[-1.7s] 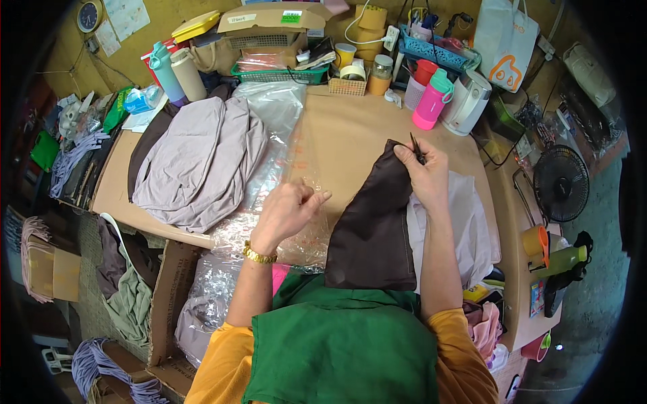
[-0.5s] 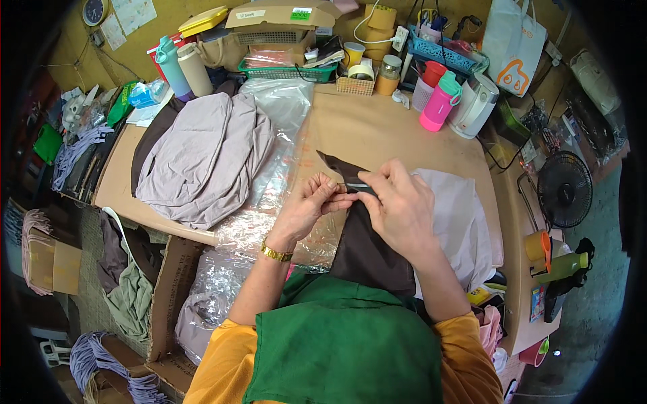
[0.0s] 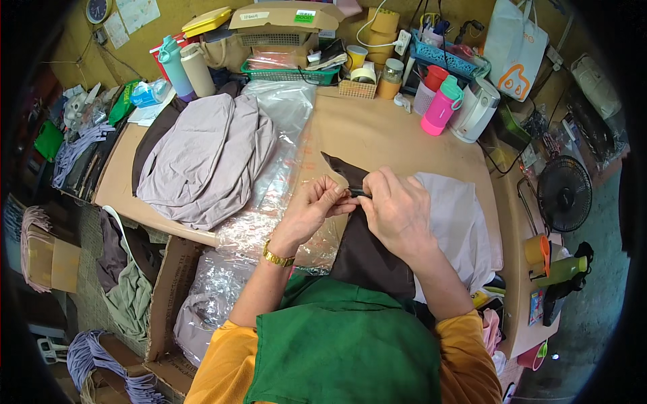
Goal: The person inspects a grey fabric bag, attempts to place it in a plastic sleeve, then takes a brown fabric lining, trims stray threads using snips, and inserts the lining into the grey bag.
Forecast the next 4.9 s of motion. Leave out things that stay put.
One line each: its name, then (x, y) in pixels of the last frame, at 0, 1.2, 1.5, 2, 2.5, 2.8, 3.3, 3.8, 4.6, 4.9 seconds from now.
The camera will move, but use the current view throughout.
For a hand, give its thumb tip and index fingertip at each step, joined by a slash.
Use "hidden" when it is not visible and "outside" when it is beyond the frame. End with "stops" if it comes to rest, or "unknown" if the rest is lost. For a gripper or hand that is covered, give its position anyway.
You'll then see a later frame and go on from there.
dark brown fabric lining: (368, 240) (379, 220) (376, 215) (374, 206) (373, 203) (386, 196) (393, 203) (386, 205) (385, 192) (382, 189)
black thread snips: (360, 193) (394, 182) (385, 161) (390, 150) (391, 176) (403, 199) (413, 198) (396, 201) (367, 216) (360, 216)
left hand: (340, 185)/(340, 196) (374, 201)/(350, 184) (324, 245)/(314, 255) (335, 191)/(330, 189) (313, 209)/(305, 192) (383, 202)/(362, 185) (307, 218)/(303, 195) (345, 225)/(336, 236) (337, 215)/(331, 232) (339, 215)/(334, 232)
right hand: (373, 195)/(375, 192) (389, 184)/(397, 176) (383, 163)/(389, 158) (388, 150)/(394, 150) (381, 171)/(391, 169) (393, 197)/(403, 195) (407, 191)/(410, 197) (386, 203)/(397, 196) (369, 223)/(371, 211) (368, 221)/(370, 209)

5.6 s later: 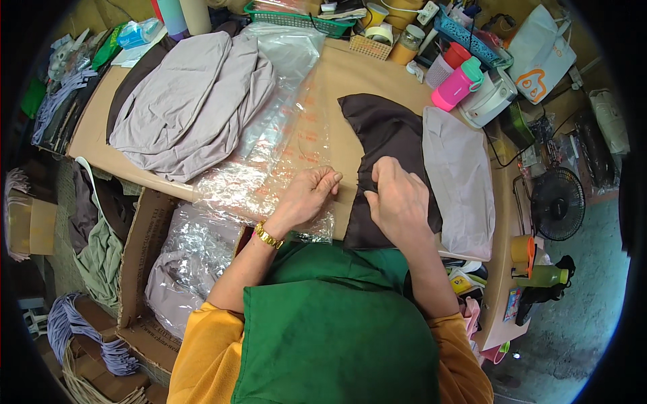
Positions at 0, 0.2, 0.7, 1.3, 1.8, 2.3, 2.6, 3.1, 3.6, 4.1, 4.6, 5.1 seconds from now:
dark brown fabric lining: (390, 157) (392, 155) (390, 165) (393, 164) (391, 166) (396, 152) (390, 156) (398, 157) (409, 155) (413, 157) (416, 161) (404, 166)
black thread snips: (369, 186) (363, 179) (406, 162) (396, 161) (398, 157) (368, 176) (378, 168) (397, 164) (431, 163) (434, 161) (446, 163) (376, 192)
left hand: (340, 175)/(329, 195) (338, 173)/(332, 191) (373, 169)/(354, 144) (335, 146)/(336, 154) (349, 172)/(348, 179) (348, 170)/(347, 179) (341, 165)/(344, 167) (334, 257)/(336, 236) (370, 152)/(362, 122) (362, 184)/(360, 171) (374, 229)/(373, 218) (361, 210)/(356, 206)
right hand: (373, 191)/(380, 179) (368, 187)/(375, 173) (395, 154)/(402, 157) (391, 162)/(399, 159) (386, 162)/(394, 155) (370, 181)/(377, 167) (376, 171)/(386, 157) (387, 162)/(399, 160) (424, 155)/(420, 158) (428, 154)/(420, 158) (437, 155)/(426, 163) (366, 189)/(378, 181)

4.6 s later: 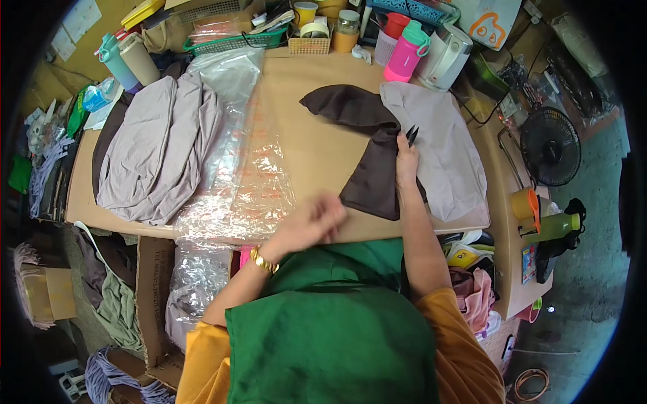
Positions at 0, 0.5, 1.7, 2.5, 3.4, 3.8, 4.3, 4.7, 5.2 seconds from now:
dark brown fabric lining: (380, 143) (363, 153) (354, 151) (339, 150) (338, 151) (337, 150) (337, 151) (340, 146) (347, 133)
black thread snips: (411, 136) (341, 188) (349, 189) (382, 188) (313, 220) (319, 226) (314, 226) (356, 205) (409, 164)
left hand: (344, 226)/(344, 214) (330, 209)/(326, 206) (322, 211)/(324, 206) (297, 207)/(305, 218) (300, 207)/(310, 217) (302, 212)/(310, 222) (299, 216)/(308, 226) (305, 207)/(311, 220) (358, 252)/(372, 232)
right hand: (399, 131)/(392, 143) (329, 187)/(341, 176) (330, 185)/(337, 181) (364, 190)/(370, 176) (318, 228)/(325, 215) (324, 228)/(333, 223) (325, 233)/(334, 231) (348, 207)/(352, 185) (388, 173)/(384, 172)

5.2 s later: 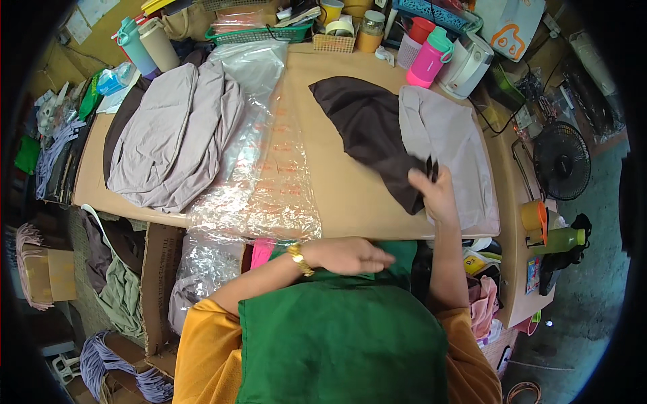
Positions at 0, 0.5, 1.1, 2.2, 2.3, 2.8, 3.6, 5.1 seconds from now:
dark brown fabric lining: (374, 133) (365, 158) (365, 160) (363, 150) (359, 150) (381, 164) (345, 117) (303, 174)
light grey fabric bag: (450, 151) (450, 151) (450, 151) (450, 151) (450, 151) (450, 151) (405, 159) (281, 114)
black thread snips: (432, 170) (390, 145) (397, 143) (319, 181) (314, 181) (383, 177) hidden (412, 127)
left hand: (375, 252)/(389, 233) (340, 176)/(340, 186) (360, 180)/(327, 152) (324, 184)/(329, 200) (324, 183)/(328, 200) (248, 172)/(255, 157) (344, 189)/(322, 163) (315, 235)/(306, 206)
right hand: (411, 177)/(407, 175) (386, 149)/(391, 145) (390, 143)/(397, 146) (343, 187)/(345, 175) (342, 187)/(344, 175) (382, 180)/(392, 167) outside/(353, 1) (339, 213)/(332, 188)

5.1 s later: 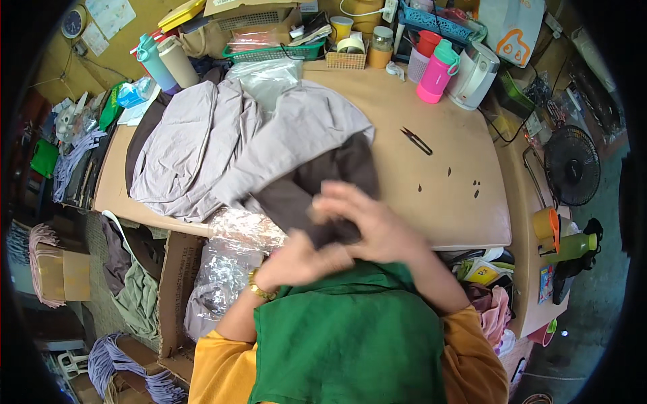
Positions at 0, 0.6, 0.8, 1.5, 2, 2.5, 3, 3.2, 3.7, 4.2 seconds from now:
dark brown fabric lining: (323, 187) (362, 219) (349, 221) (364, 182) (374, 154) (329, 214) (329, 260) (310, 271) (332, 101) (342, 205)
light grey fabric bag: (303, 131) (341, 149) (349, 133) (370, 79) (347, 83) (305, 261) (304, 333) (316, 324) (336, 148) (345, 161)
left hand: (332, 244)/(326, 217) (322, 198)/(321, 191) (305, 163)/(302, 162) (345, 181)/(344, 181) (319, 159)/(312, 145) (251, 222)/(249, 201) (238, 311)/(227, 285) (244, 293)/(233, 273) (244, 180)/(251, 138) (317, 224)/(318, 190)
right hand: (356, 224)/(350, 201) (379, 269)/(389, 260) (365, 266)/(371, 254) (352, 104)/(351, 89) (378, 83)/(377, 67) (381, 271)/(377, 252) (404, 263)/(391, 268) (402, 287)/(372, 287) (434, 142)/(426, 112) (376, 217)/(373, 204)

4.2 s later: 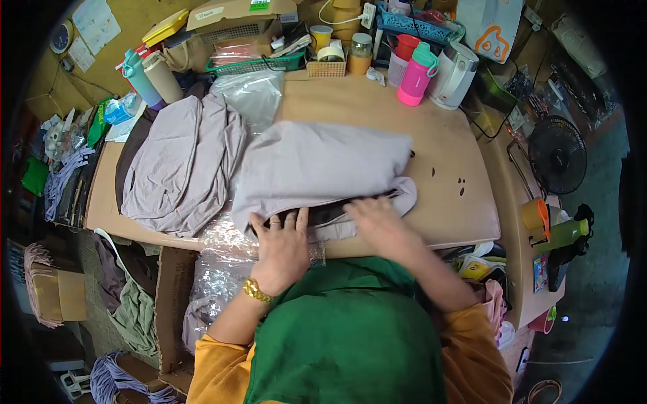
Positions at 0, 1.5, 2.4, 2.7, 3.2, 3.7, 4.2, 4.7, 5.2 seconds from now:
dark brown fabric lining: (323, 213) (344, 209) (335, 205) (333, 204) (294, 218) stops
light grey fabric bag: (323, 170) (326, 171) (304, 170) (301, 168) (304, 179) stops
black thread snips: (411, 154) (411, 154) (411, 154) (411, 154) (412, 160) (400, 208) (393, 207) (375, 212) (369, 208)
left hand: (301, 233)/(300, 200) (318, 207)/(322, 194) (321, 188)/(322, 171) (327, 178)/(320, 159) (350, 231)/(350, 224) (369, 217)/(371, 207) (366, 212)/(363, 214) stops
right hand: (359, 222)/(355, 209) (333, 264)/(322, 229) (315, 265)/(298, 230) (389, 160)/(388, 156) (411, 158)/(413, 164) (384, 212)/(383, 212) (380, 212)/(380, 216) (385, 228)/(386, 213) (386, 217)/(392, 216)

